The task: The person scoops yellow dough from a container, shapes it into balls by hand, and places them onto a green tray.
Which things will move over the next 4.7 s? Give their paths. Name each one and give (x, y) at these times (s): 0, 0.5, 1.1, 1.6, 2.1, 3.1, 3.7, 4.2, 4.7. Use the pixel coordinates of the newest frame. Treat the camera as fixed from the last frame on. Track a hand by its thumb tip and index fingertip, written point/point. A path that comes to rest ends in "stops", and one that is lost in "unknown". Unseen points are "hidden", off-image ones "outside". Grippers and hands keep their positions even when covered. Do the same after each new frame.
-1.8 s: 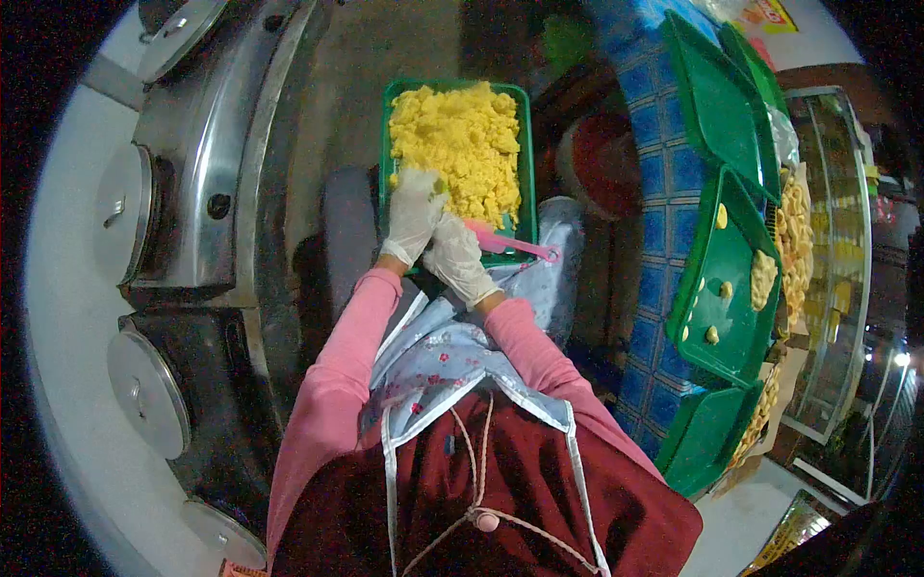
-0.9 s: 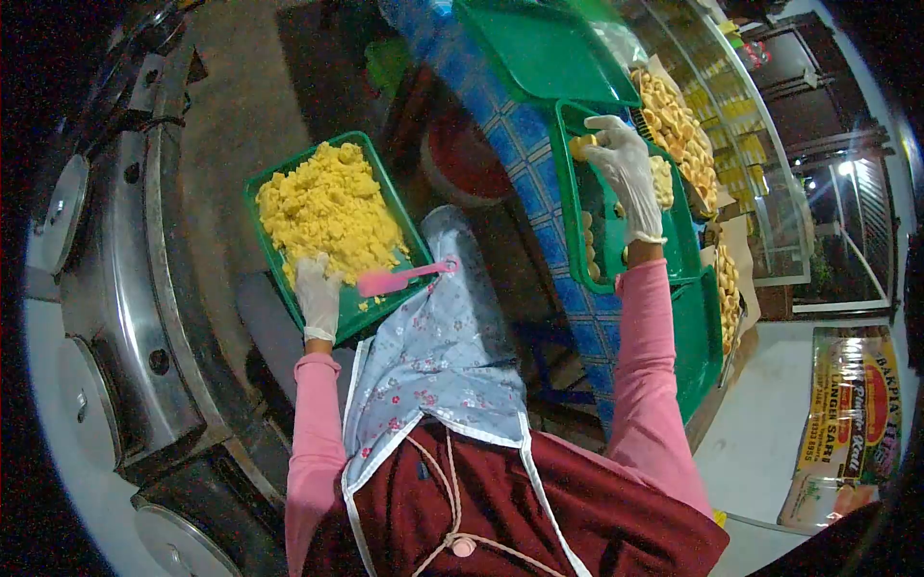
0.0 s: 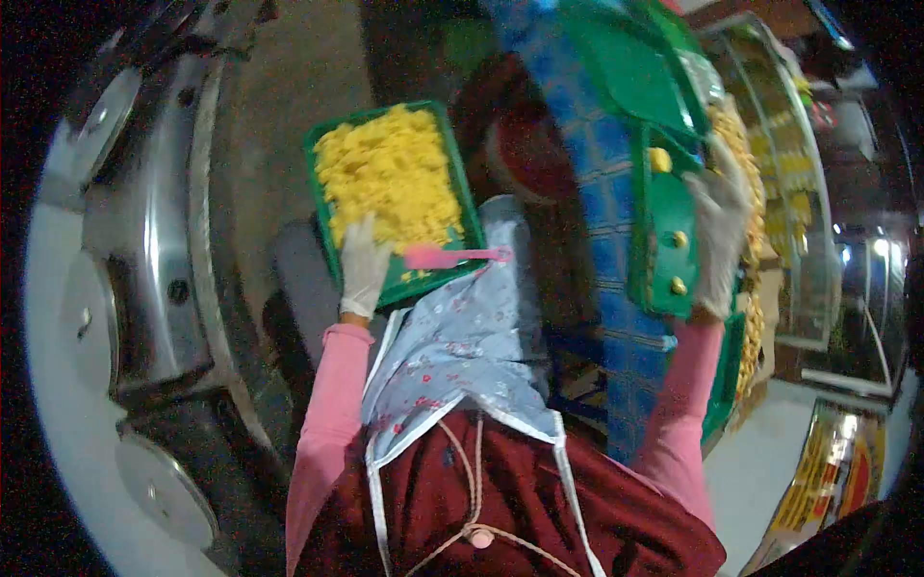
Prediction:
pink plastic spoon: (445, 257) (426, 256) (387, 237) (390, 260) (372, 253) (441, 261) stops
small green ring mold: hidden hidden (376, 250) (374, 253) hidden hidden (360, 241) hidden hidden
molded yellow dough disc: hidden hidden hidden hidden hidden hidden hidden (463, 243) (668, 162)
left hand: (384, 243)/(375, 219) (375, 242)/(372, 227) (382, 253)/(371, 238) (370, 261)/(353, 236) (368, 243)/(363, 236) (378, 266)/(376, 252) (367, 235)/(347, 221) (374, 229)/(372, 212) (382, 237)/(375, 224)
right hand: (686, 177)/(710, 140) (441, 256)/(442, 253) (401, 244)/(397, 234) (405, 262)/(403, 263) (386, 257)/(376, 246) (379, 257)/(395, 246) (381, 267)/(369, 248) (465, 252)/(467, 225) (679, 163)/(686, 149)

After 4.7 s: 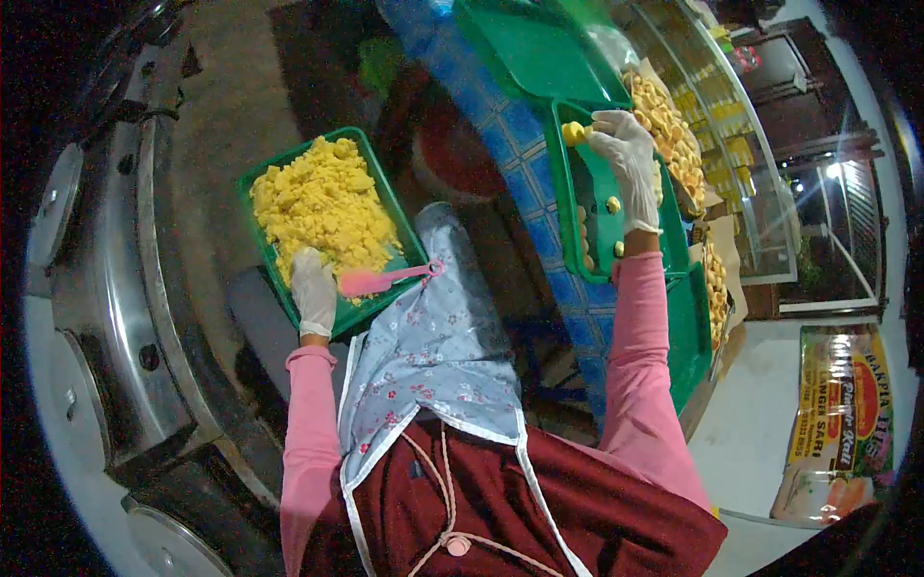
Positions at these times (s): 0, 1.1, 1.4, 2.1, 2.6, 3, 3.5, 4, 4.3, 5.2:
pink plastic spoon: (381, 280) (374, 274) (365, 279) (326, 277) (325, 285) (353, 283) (319, 279) (360, 289) (387, 273) (387, 273)
small green ring mold: hidden hidden hidden hidden hidden (330, 273) (327, 285) (328, 284) (323, 284) (305, 286)
left hand: (326, 268)/(317, 256) (329, 271)/(319, 249) (332, 286)/(324, 263) (325, 282)/(310, 261) (328, 285)/(315, 264) (334, 284)/(322, 259) (328, 289)/(305, 267) (333, 294)/(322, 273) (327, 291)/(319, 279) (314, 288)/(297, 279)
right hand: (592, 131)/(599, 115) (400, 274)/(399, 272) (378, 278)/(379, 277) (350, 288)/(334, 270) (348, 289)/(330, 270) (362, 282)/(354, 271) (346, 282)/(326, 270) (375, 280)/(358, 274) (330, 284)/(342, 275) (329, 293)/(314, 272)

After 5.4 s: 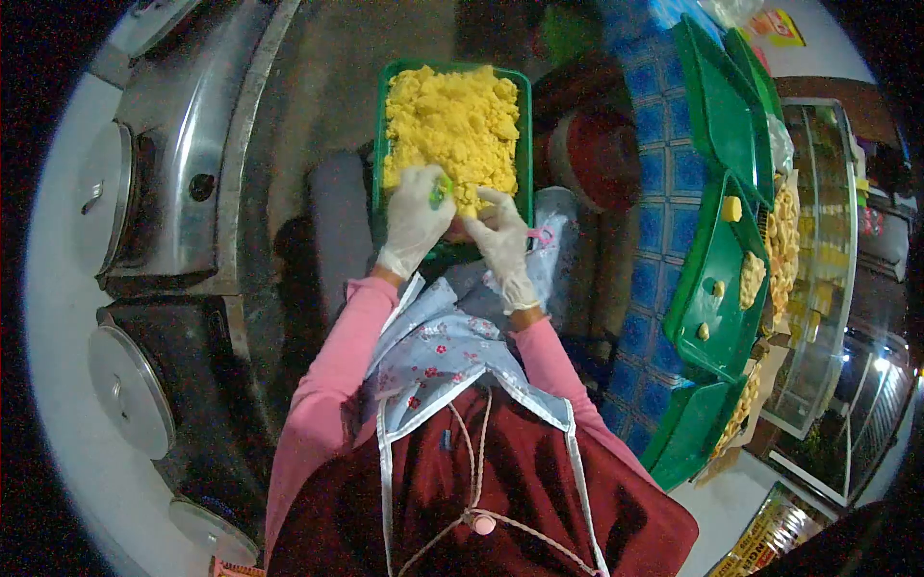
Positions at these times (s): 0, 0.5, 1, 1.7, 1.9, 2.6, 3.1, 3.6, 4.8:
pink plastic spoon: (498, 232) (498, 232) (498, 232) (498, 232) (498, 232) (498, 232) (481, 216) (425, 194) (418, 195)
molded yellow dough disc: (466, 206) (570, 228) (735, 244) (730, 202) (731, 205) (727, 223) stops
left hand: (443, 197)/(440, 173) (444, 196)/(441, 195) (455, 207)/(456, 185) (446, 210)/(444, 192) (447, 209)/(445, 189) (448, 204)/(442, 189) (440, 197)/(434, 182) (428, 198)/(431, 182) (421, 191)/(425, 187)
right hand: (464, 220)/(478, 197) (574, 242)/(592, 203) (738, 248)/(752, 239) (730, 209)/(741, 196) (726, 211)/(742, 196) (581, 254)/(590, 230) (502, 221)/(498, 205) (439, 209)/(435, 181) (436, 209)/(431, 185)

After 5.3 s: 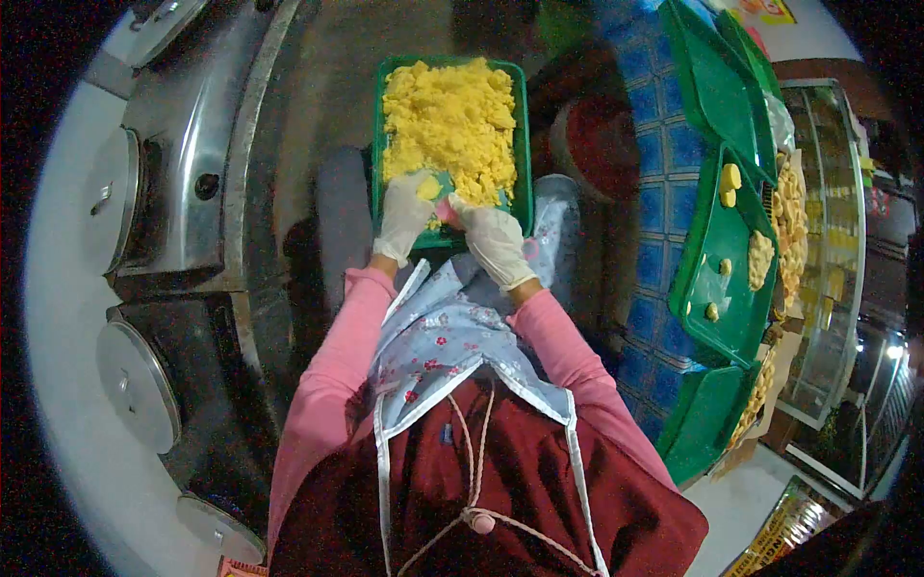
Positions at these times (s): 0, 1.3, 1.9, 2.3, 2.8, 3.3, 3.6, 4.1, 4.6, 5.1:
pink plastic spoon: (448, 212) (472, 221) (472, 221) (472, 221) (472, 221) (459, 213) (466, 215) (455, 185) (440, 186) (463, 203)
small green ring mold: (429, 189) (440, 171) hidden hidden hidden hidden hidden (435, 176) (434, 180) (434, 184)
molded yellow dough disc: hidden (459, 184) (513, 188) (756, 218) (738, 197) stops
left hand: (431, 199)/(429, 173) (449, 173)/(437, 148) (448, 185)/(443, 177) (448, 177)/(439, 168) (436, 186)/(437, 166) (432, 198)/(428, 181) (448, 214)/(440, 207) (438, 177)/(427, 180) (438, 181)/(425, 173) (438, 195)/(432, 174)
right hand: (459, 216)/(460, 205) (473, 182)/(462, 175) (527, 180)/(519, 163) (758, 225)/(764, 206) (750, 203)/(770, 183) (480, 220)/(480, 209) (484, 215)/(481, 212) (474, 198)/(467, 178) (456, 204)/(450, 180) (476, 210)/(477, 205)

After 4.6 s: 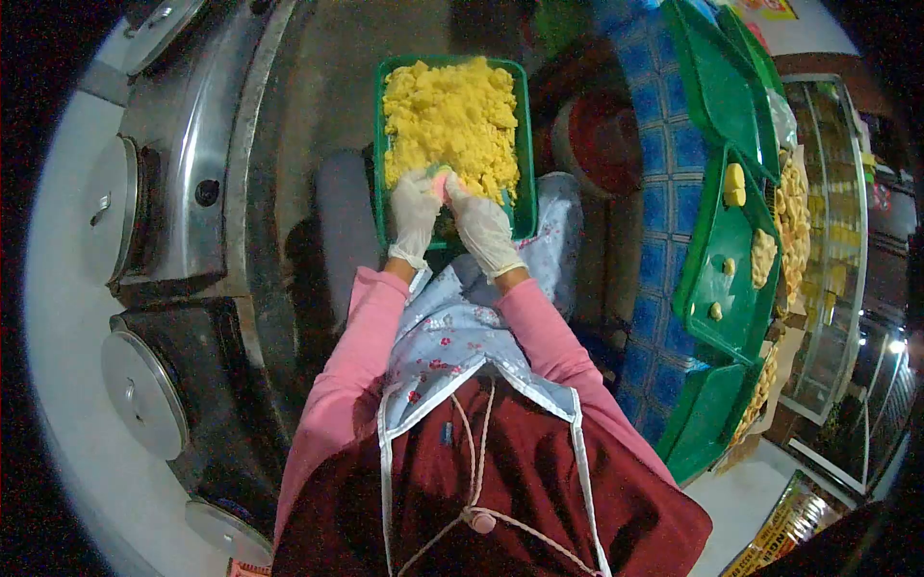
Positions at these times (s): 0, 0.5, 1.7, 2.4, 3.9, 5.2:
pink plastic spoon: (442, 186) (465, 203) (454, 204) (424, 190) (502, 214) (502, 214)
left hand: (440, 182)/(427, 174) (441, 196)/(434, 175) (436, 197)/(424, 197) (425, 195)/(412, 182) (431, 231)/(417, 212) (428, 196)/(424, 175)
right hand: (459, 205)/(452, 181) (479, 211)/(480, 206) (466, 215)/(461, 203) (439, 204)/(433, 185) (425, 193)/(425, 176) (446, 186)/(446, 173)

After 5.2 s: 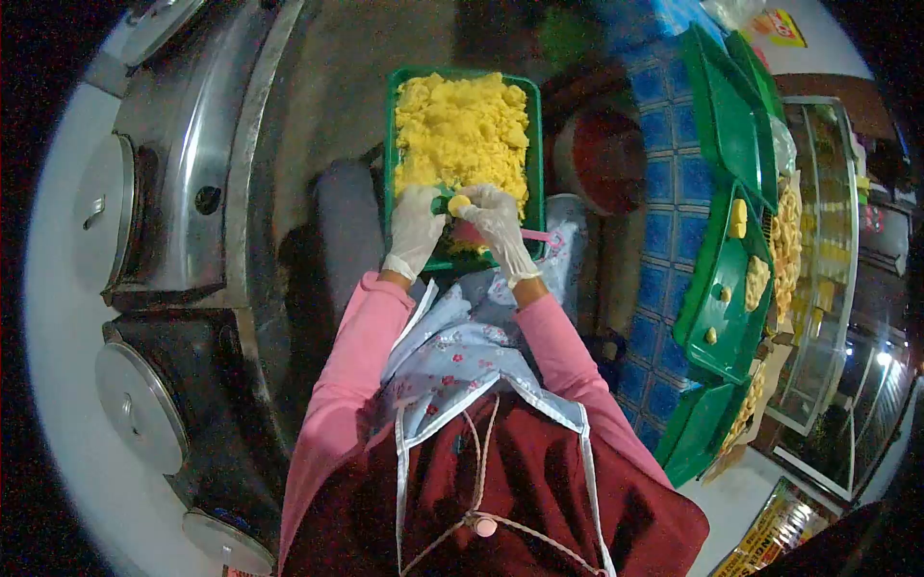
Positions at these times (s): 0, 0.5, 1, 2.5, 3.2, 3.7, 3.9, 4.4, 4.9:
pink plastic spoon: (498, 234) (498, 234) (498, 234) (459, 195) (466, 194) (473, 199) (479, 200) (459, 197) (459, 192)
left hand: (439, 215)/(436, 193) (446, 214)/(448, 194) (446, 204)/(440, 199) (459, 203)/(455, 206) (457, 200)/(456, 199) (452, 213)/(453, 190) (449, 204)/(432, 180) (448, 190)/(441, 201) (449, 202)/(446, 205)
right hand: (458, 206)/(457, 192) (443, 201)/(447, 203) (471, 209)/(478, 209) (483, 229)/(483, 222) (496, 222)/(500, 210) (512, 219)/(512, 207) (517, 221)/(512, 225) (495, 215)/(492, 205) (503, 212)/(492, 207)

